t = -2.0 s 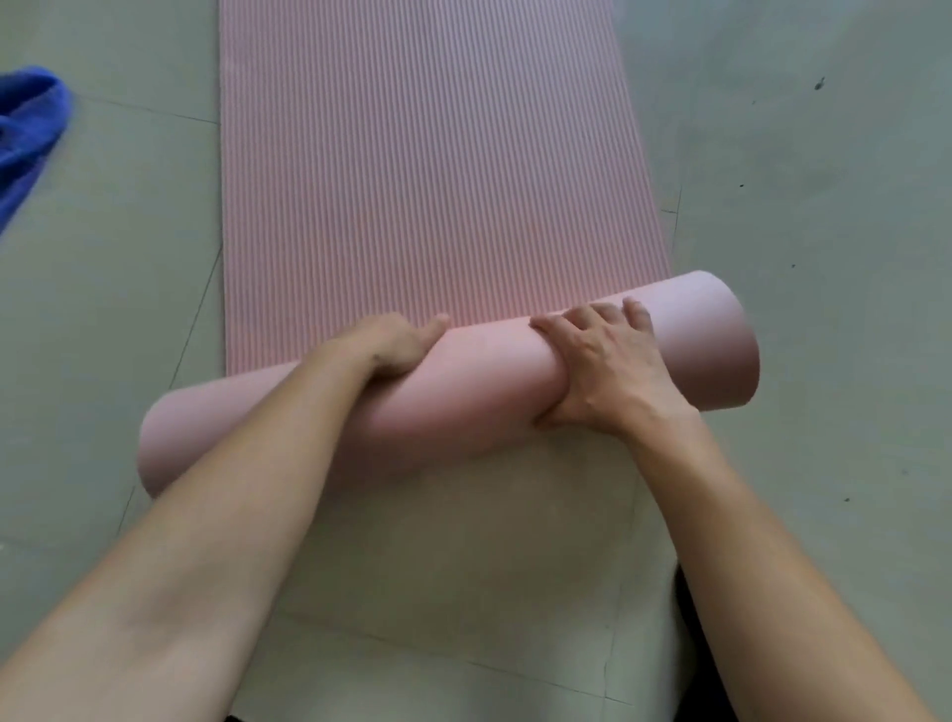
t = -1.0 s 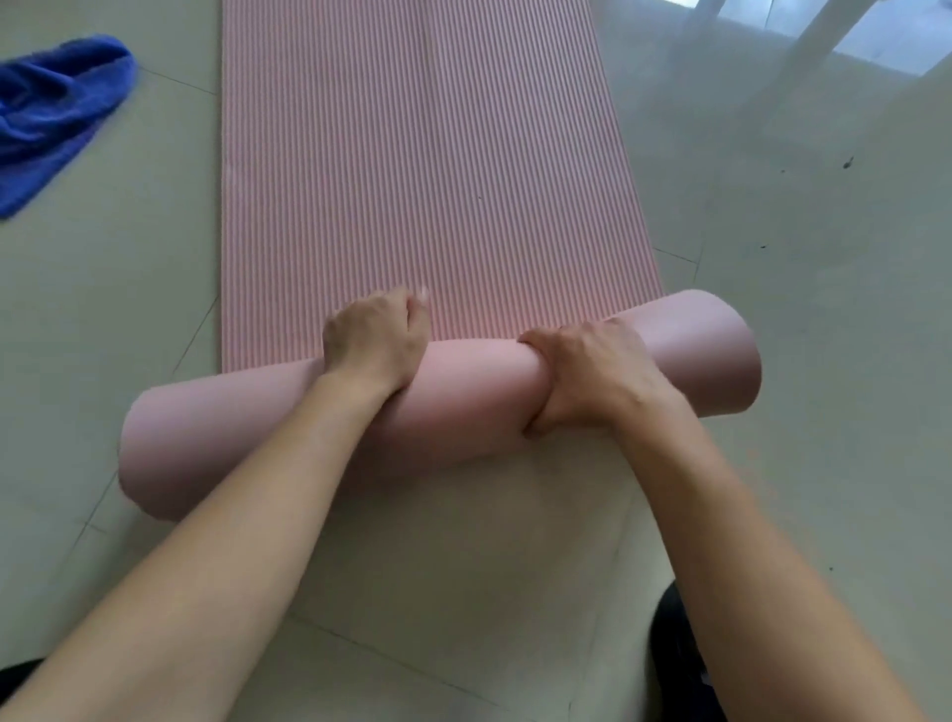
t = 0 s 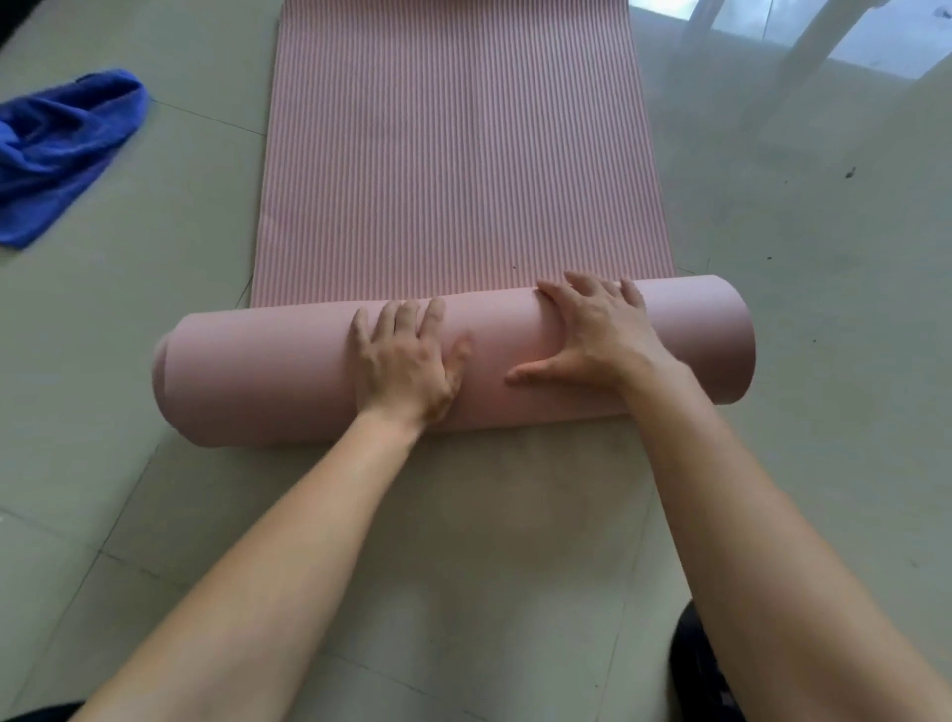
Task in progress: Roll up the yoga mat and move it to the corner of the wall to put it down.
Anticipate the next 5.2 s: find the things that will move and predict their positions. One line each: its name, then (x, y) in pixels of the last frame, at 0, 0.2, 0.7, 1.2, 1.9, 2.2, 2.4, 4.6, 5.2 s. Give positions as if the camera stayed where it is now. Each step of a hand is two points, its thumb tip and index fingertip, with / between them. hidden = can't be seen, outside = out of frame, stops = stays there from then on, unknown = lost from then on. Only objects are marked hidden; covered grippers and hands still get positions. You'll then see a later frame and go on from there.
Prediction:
pink yoga mat: (461, 357) (455, 327) (458, 387) (450, 301) (449, 332) (456, 352) (460, 372) outside hidden
left hand: (460, 337)/(427, 316) (463, 258)/(423, 282) (400, 293)/(389, 303) (420, 237)/(381, 254) (441, 329)/(381, 292) (443, 325)/(395, 298) (449, 332)/(410, 295) outside unknown
right hand: (510, 368)/(547, 277) (534, 380)/(578, 314) (506, 306)/(525, 291) (503, 415)/(548, 298) (483, 300)/(505, 218) (507, 343)/(551, 298) (527, 366)/(569, 326) outside unknown

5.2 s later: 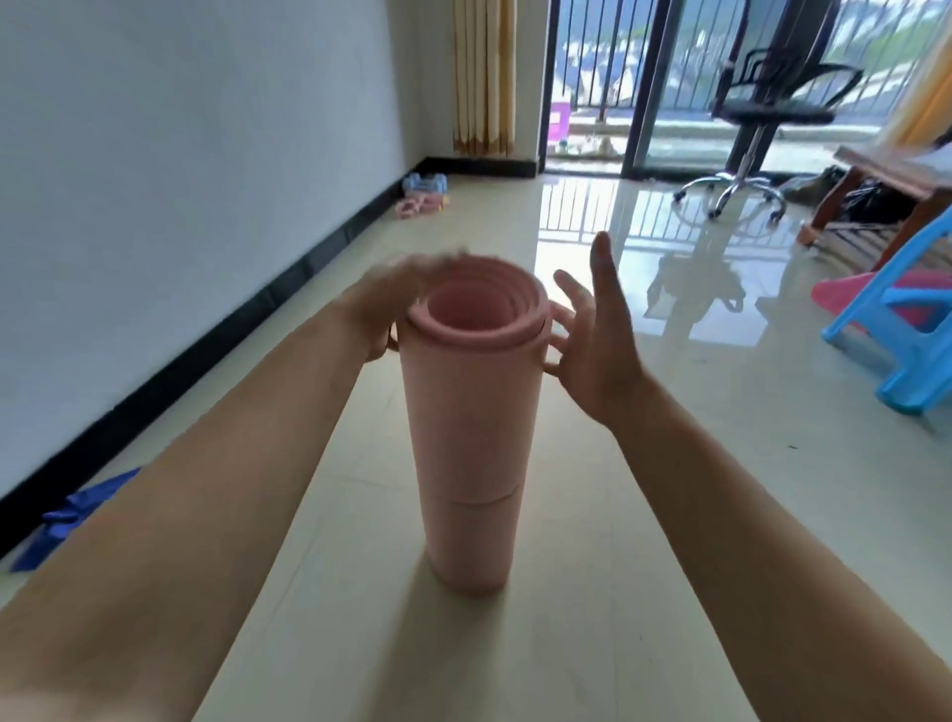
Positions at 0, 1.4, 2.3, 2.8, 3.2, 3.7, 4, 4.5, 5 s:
pink yoga mat: (473, 424) (463, 461) outside outside outside outside outside outside outside
left hand: (473, 254)/(468, 279) (403, 346)/(423, 314) outside outside outside outside outside outside outside
right hand: (570, 244)/(524, 272) (475, 332)/(494, 328) outside outside outside outside outside outside outside

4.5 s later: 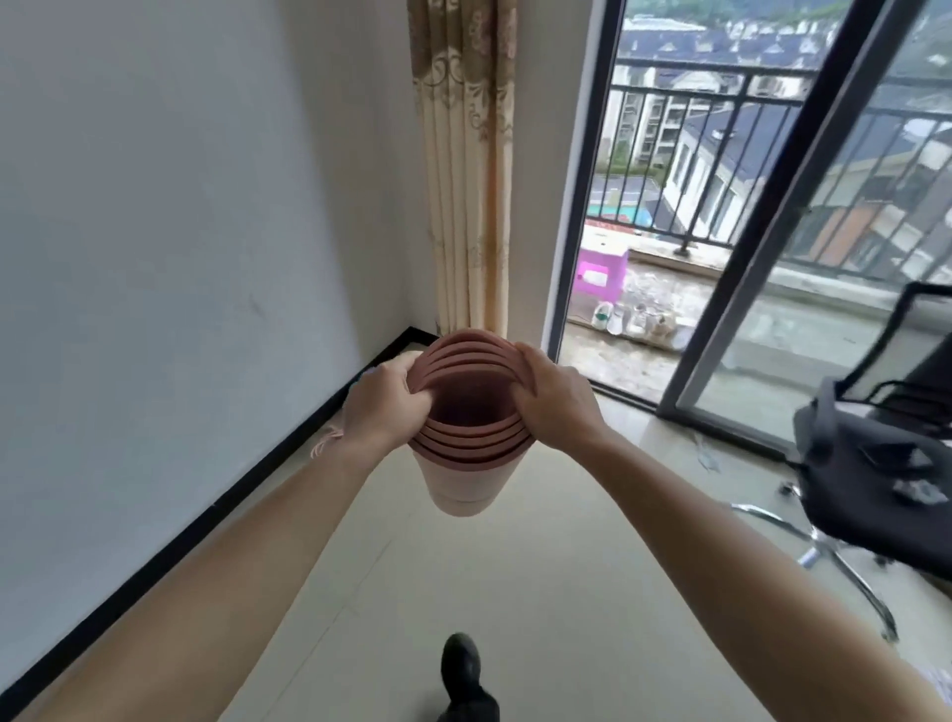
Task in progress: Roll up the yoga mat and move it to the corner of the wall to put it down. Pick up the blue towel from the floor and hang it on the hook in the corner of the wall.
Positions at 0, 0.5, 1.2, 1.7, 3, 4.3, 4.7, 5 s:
pink yoga mat: (469, 427) (465, 253) (419, 194) (398, 216) (395, 223) hidden hidden hidden
left hand: (431, 385)/(435, 365) (442, 230)/(443, 220) (412, 185)/(399, 189) (388, 219)/(378, 220) (373, 218)/(364, 216) (265, 223)/(225, 217) (150, 355)/(68, 377) outside
right hand: (519, 376)/(513, 342) (494, 225)/(493, 208) (429, 178)/(425, 170) (411, 215)/(407, 211) (402, 215)/(404, 210) (232, 218)/(189, 186) (122, 336)/(38, 314) outside

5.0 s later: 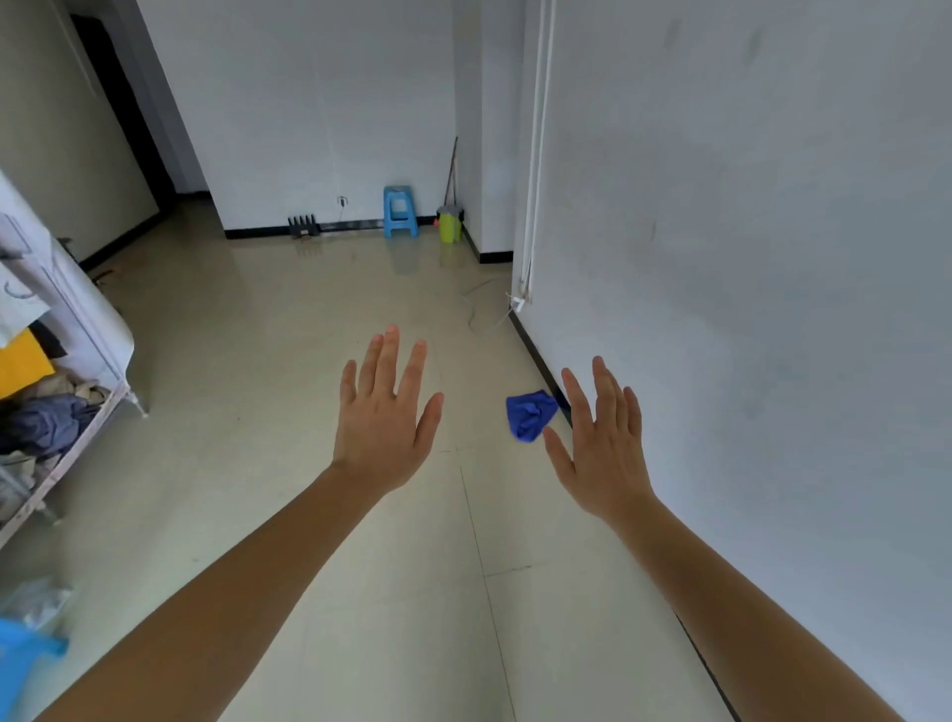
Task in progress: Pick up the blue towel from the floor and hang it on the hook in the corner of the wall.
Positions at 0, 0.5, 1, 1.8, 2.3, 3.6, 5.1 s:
blue towel: (530, 414) (530, 414) (530, 414) (530, 414) (530, 414) (545, 333) (444, 273)
left hand: (435, 396)/(413, 350) (384, 253)/(369, 229) (442, 220)/(441, 206) (517, 247)/(522, 242) (511, 357)/(519, 357) (544, 301)/(544, 301) (486, 169)/(499, 173)
right hand: (553, 427)/(572, 376) (469, 275)/(481, 244) (497, 250)/(510, 229) (546, 269)/(560, 265) (525, 376)/(532, 381) (555, 322)/(558, 325) (434, 200)/(446, 208)

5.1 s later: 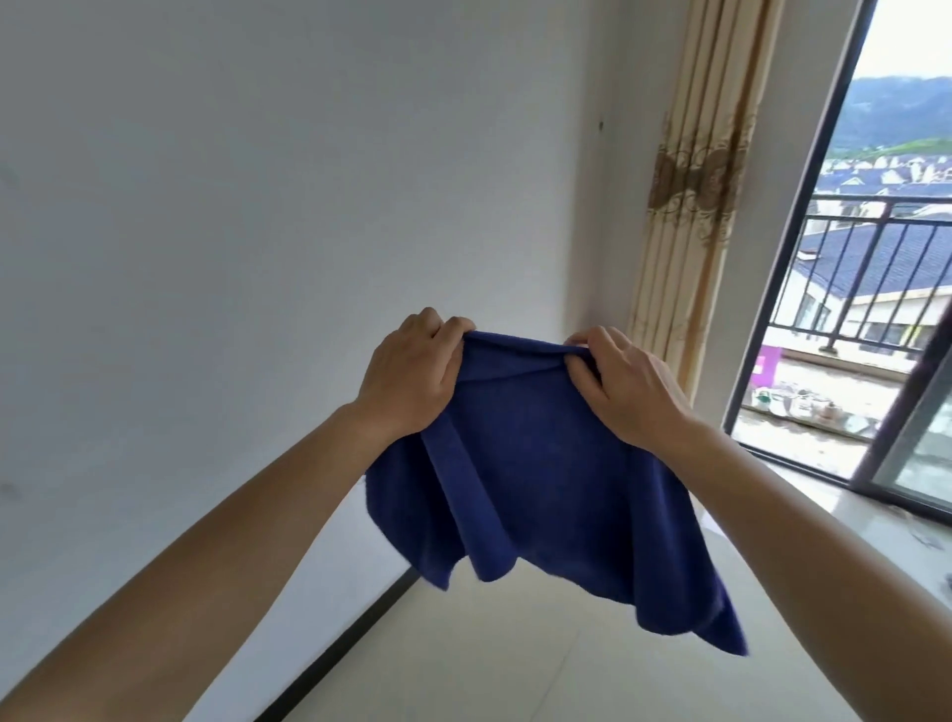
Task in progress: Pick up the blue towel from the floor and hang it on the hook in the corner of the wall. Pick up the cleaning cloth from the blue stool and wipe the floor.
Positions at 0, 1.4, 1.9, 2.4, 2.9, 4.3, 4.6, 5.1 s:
blue towel: (535, 469) (685, 270) (652, 232) (633, 193) (607, 160) (625, 191) hidden hidden
left hand: (459, 338)/(466, 328) (671, 233)/(671, 236) (637, 197)/(638, 197) (616, 165)/(615, 166) (597, 116)/(593, 117) (608, 206)/(599, 193) (676, 208)/(679, 191) (884, 265)/(929, 245)
right hand: (572, 357)/(571, 350) (703, 224)/(699, 231) (665, 204)/(666, 203) (629, 158)/(629, 156) (612, 119)/(610, 117) (597, 201)/(592, 184) (634, 208)/(623, 187) (773, 271)/(756, 246)

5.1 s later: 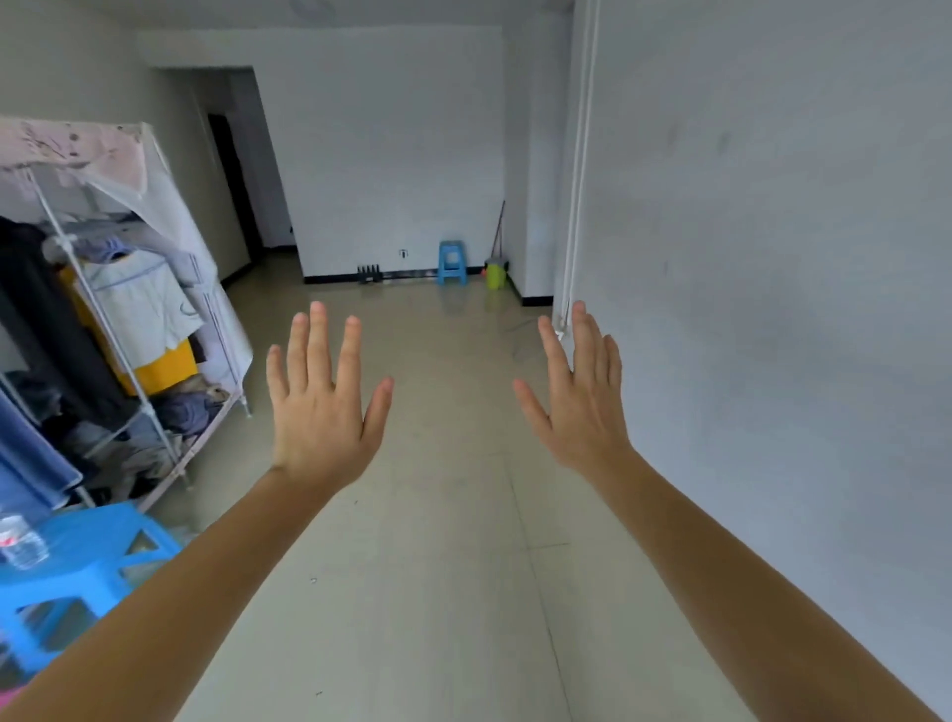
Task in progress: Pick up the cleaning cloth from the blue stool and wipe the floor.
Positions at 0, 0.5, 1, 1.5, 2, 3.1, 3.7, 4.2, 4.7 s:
left hand: (382, 376)/(344, 323) (404, 296)/(386, 270) (357, 248)/(342, 231) (377, 224)/(369, 210) (383, 203)/(376, 192) (401, 186)/(396, 180) (407, 181)/(403, 175) (421, 181)/(419, 176) (430, 186)/(428, 183)
right hand: (523, 375)/(549, 320) (478, 295)/(494, 265) (416, 255)/(425, 234) (415, 228)/(422, 213) (414, 207)/(419, 194) (419, 192)/(423, 183) (420, 185)/(424, 177) (434, 185)/(438, 179) (441, 192)/(444, 187)

